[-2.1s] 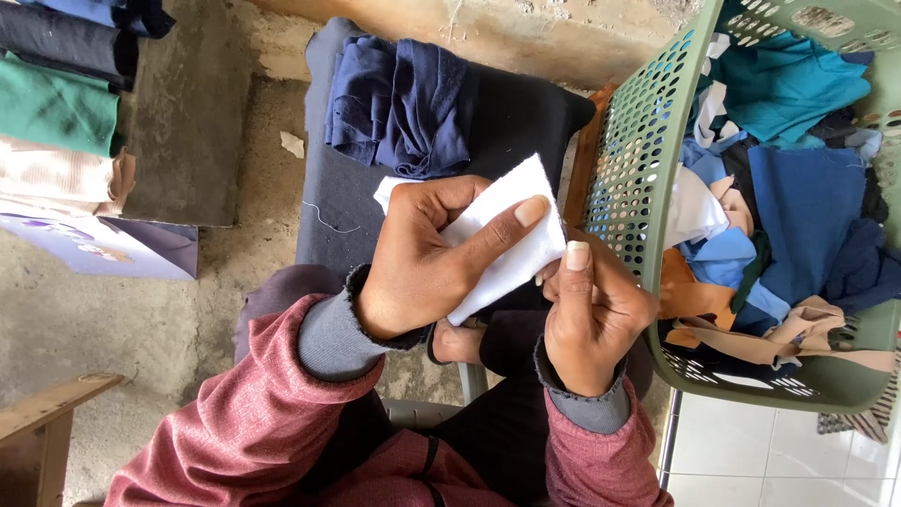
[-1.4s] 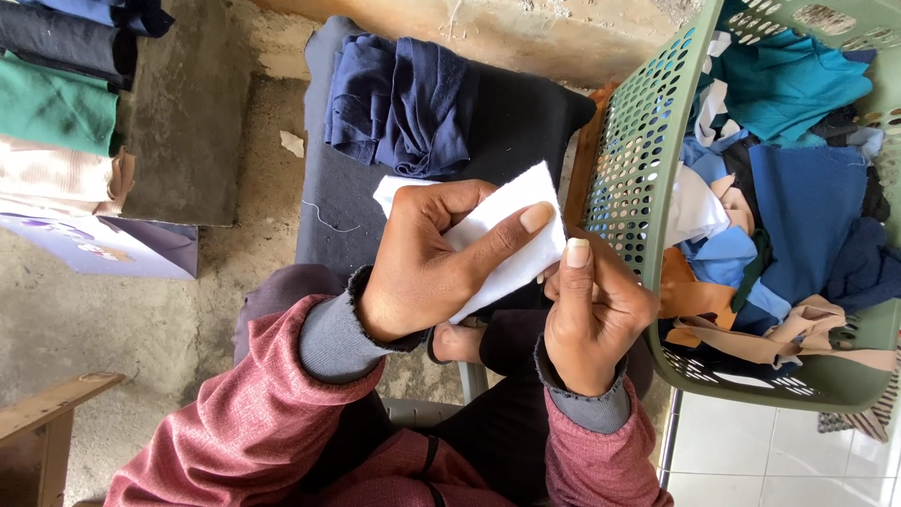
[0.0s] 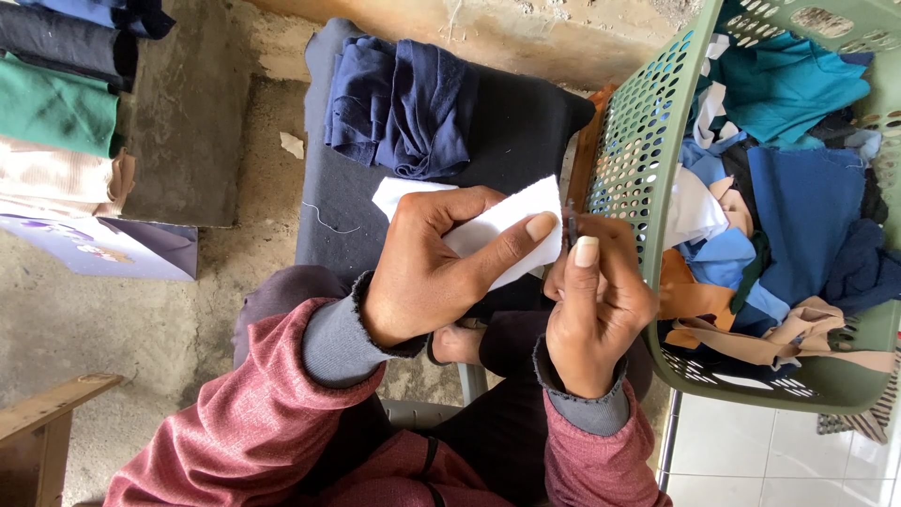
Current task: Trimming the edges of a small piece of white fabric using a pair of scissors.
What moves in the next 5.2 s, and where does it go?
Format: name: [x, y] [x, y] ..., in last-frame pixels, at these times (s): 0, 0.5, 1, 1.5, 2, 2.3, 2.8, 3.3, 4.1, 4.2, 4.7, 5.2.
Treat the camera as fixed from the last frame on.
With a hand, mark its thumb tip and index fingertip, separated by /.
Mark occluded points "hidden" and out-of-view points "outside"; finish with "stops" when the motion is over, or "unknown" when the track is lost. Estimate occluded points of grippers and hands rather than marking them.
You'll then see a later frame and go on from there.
small white fabric piece: [512, 232] [518, 233] [519, 233] [519, 233] [521, 236] [522, 238] [523, 238] [526, 242] [525, 245] [525, 245] [523, 246] [492, 250]
small black thread scissors: [570, 231] [572, 232] [572, 232] [572, 232] [573, 231] [573, 231] [574, 231] [576, 231] [577, 231] [575, 231] [579, 229] [612, 240]
left hand: [544, 222]/[483, 265] [548, 226]/[490, 270] [550, 227]/[495, 274] [550, 226]/[493, 274] [552, 228]/[483, 272] [552, 232]/[490, 276] [552, 233]/[492, 279] [554, 239]/[509, 284] [555, 244]/[511, 286] [555, 246]/[527, 281] [554, 246]/[536, 278] [517, 268]/[502, 233]
right hand: [586, 243]/[551, 246] [586, 241]/[547, 230] [582, 243]/[541, 237] [582, 241]/[542, 245] [585, 242]/[547, 241] [585, 240]/[549, 234] [586, 242]/[550, 254] [586, 241]/[551, 239] [584, 242]/[547, 249] [583, 241]/[548, 248] [591, 239]/[553, 266] [558, 227]/[572, 221]

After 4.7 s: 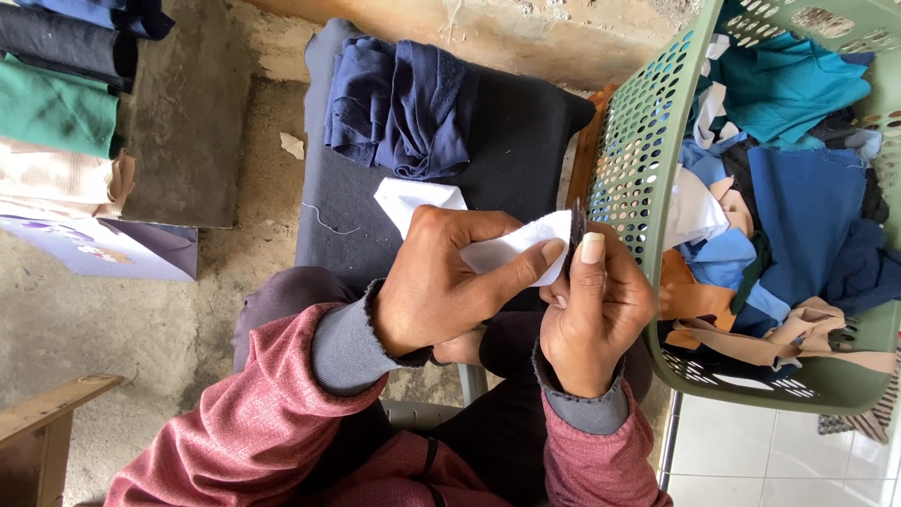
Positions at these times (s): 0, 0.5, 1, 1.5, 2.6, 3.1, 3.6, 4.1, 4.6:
small white fabric piece: [521, 246] [491, 251] [487, 224] [462, 211] [459, 214] [459, 215] [462, 216] [468, 221] [470, 222]
small black thread scissors: [577, 230] [610, 240] [620, 255] [558, 259] [540, 260] stops
left hand: [552, 247]/[534, 279] [515, 269]/[501, 234] [534, 268]/[513, 212] [511, 253]/[487, 204] [513, 253]/[484, 212] [515, 253]/[484, 214] [517, 262]/[493, 212] [524, 268]/[491, 225] [533, 271]/[501, 232]
right hand: [589, 240]/[551, 267] [557, 228]/[571, 222] [559, 240]/[578, 247] [570, 261]/[542, 228] [555, 265]/[526, 295] [555, 264]/[525, 291] [555, 264]/[553, 324] [556, 264]/[525, 292] [554, 264]/[532, 302]

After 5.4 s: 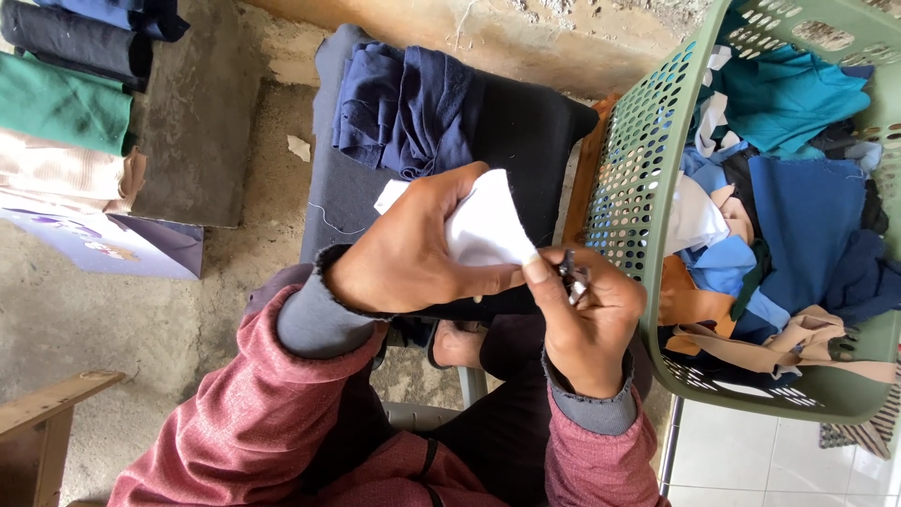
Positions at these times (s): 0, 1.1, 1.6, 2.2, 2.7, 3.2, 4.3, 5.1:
small white fabric piece: [487, 225] [501, 284] [494, 280] [488, 310] [484, 318] [485, 318] [489, 270] [479, 263]
small black thread scissors: [572, 279] [600, 304] [574, 277] [538, 281] [525, 286] [521, 286] [609, 252] [626, 258]
left hand: [526, 281]/[503, 229] [522, 283]/[531, 243] [516, 289]/[510, 289] [518, 307]/[540, 289] [514, 305]/[503, 310] [512, 305]/[490, 312] [483, 280]/[480, 271] [474, 209]/[477, 229]
right hand: [533, 261]/[533, 273] [604, 314]/[597, 261] [584, 284]/[569, 250] [543, 290]/[530, 251] [527, 295]/[521, 265] [527, 290]/[522, 270] [572, 244]/[571, 247] [589, 261]/[582, 247]

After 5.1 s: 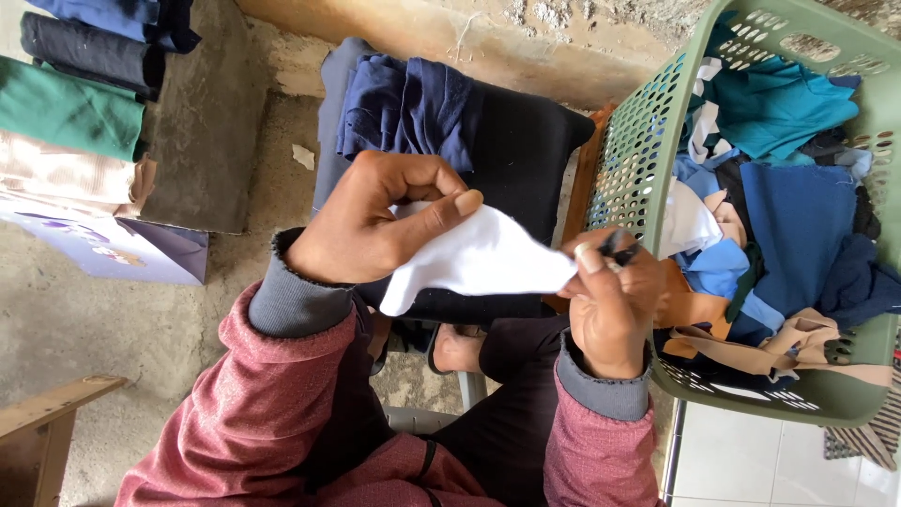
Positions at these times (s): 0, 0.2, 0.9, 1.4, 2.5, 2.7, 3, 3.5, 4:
small white fabric piece: [476, 256] [459, 261] [458, 255] [490, 223] hidden hidden hidden hidden hidden
small white fabric piece: hidden hidden hidden hidden [490, 166] [488, 156] [478, 150] [461, 143] [446, 147]
small black thread scissors: [617, 252] [559, 274] [524, 256] [588, 240] [602, 250] [600, 258] [599, 277] [577, 265] [560, 262]
left hand: [470, 202]/[473, 222] [484, 216]/[483, 239] [484, 213]/[486, 233] [457, 187]/[473, 255] [514, 227]/[479, 143] [510, 231]/[467, 126] [510, 240]/[456, 129] [514, 233]/[454, 128] [521, 237]/[477, 180]
right hand: [582, 256]/[575, 242] [502, 293]/[518, 240] [481, 258]/[490, 266] [525, 239]/[523, 201] [537, 243]/[553, 208] [540, 245]/[547, 219] [537, 254]/[542, 241] [625, 277]/[552, 220] [575, 263]/[536, 248]

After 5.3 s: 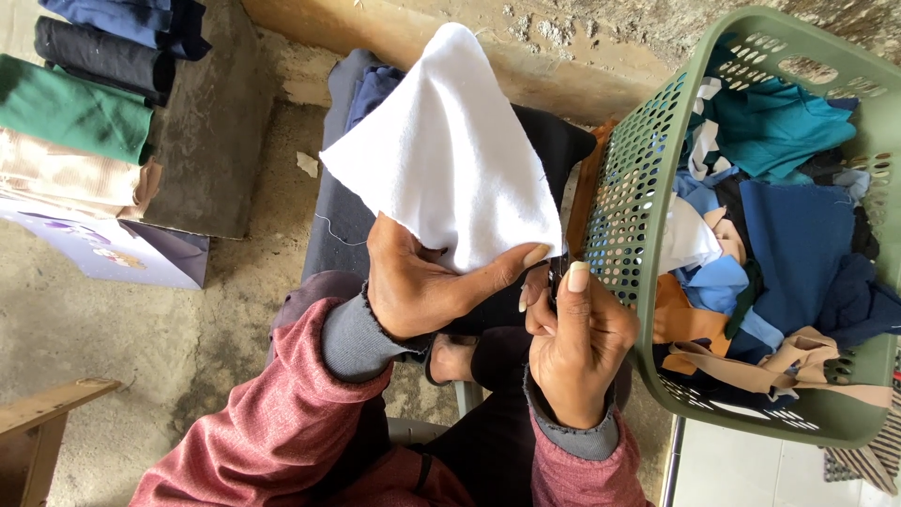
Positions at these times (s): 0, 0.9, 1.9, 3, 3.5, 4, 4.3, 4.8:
small white fabric piece: [448, 158] [456, 165] [457, 167] [463, 173] [457, 189] stops
small black thread scissors: [558, 270] [567, 268] [565, 272] [559, 320] [567, 294] stops
left hand: [533, 254]/[439, 261] [541, 261]/[435, 283] [541, 265]/[443, 275] [530, 241]/[458, 238] [531, 263]/[480, 235] [534, 259]/[481, 236] [538, 258]/[449, 270] [534, 262]/[450, 283]
right hand: [574, 272]/[556, 332] [580, 275]/[554, 328] [578, 268]/[544, 316] [540, 281]/[549, 275] [584, 307]/[567, 263] [571, 300]/[547, 353] stops

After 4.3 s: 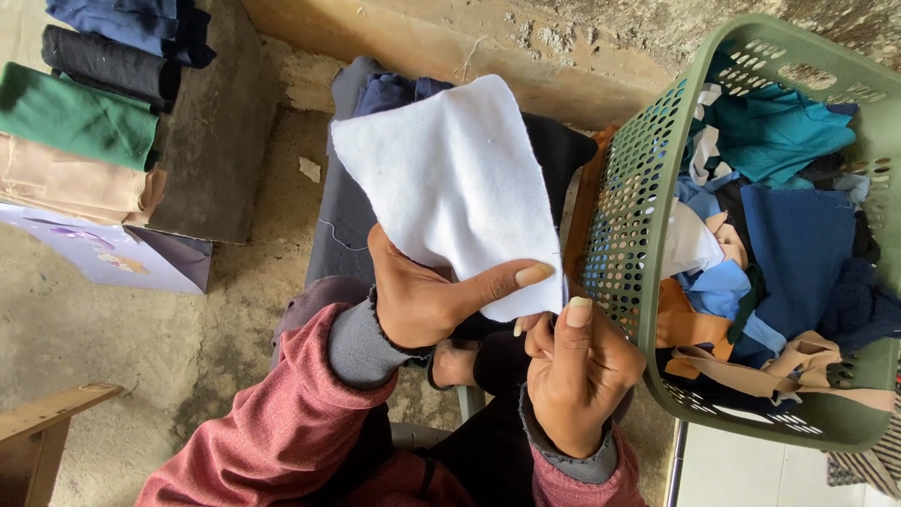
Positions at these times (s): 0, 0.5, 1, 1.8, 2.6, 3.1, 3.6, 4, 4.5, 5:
small white fabric piece: [456, 194] [455, 195] [456, 195] [465, 198] [482, 208] [487, 211] [495, 216] [500, 220] [529, 238] [508, 262]
small black thread scissors: [566, 300] [566, 297] [568, 296] [572, 292] [581, 285] [583, 285] [588, 283] [595, 290] [623, 289] [568, 360]
left hand: [541, 264]/[452, 276] [536, 268]/[453, 289] [507, 336]/[517, 252] [494, 266]/[520, 251] [554, 275]/[472, 290] [547, 285]/[504, 292] [559, 306]/[440, 305] [561, 299]/[468, 294] [542, 302]/[535, 266] [466, 251]/[531, 175]
right hand: [575, 303]/[545, 351] [575, 300]/[546, 353] [577, 299]/[549, 354] [580, 298]/[553, 353] [588, 289]/[569, 352] [592, 291]/[560, 345] [599, 290]/[550, 326] [610, 292]/[584, 356] [574, 288]/[583, 285] [526, 366]/[528, 360]

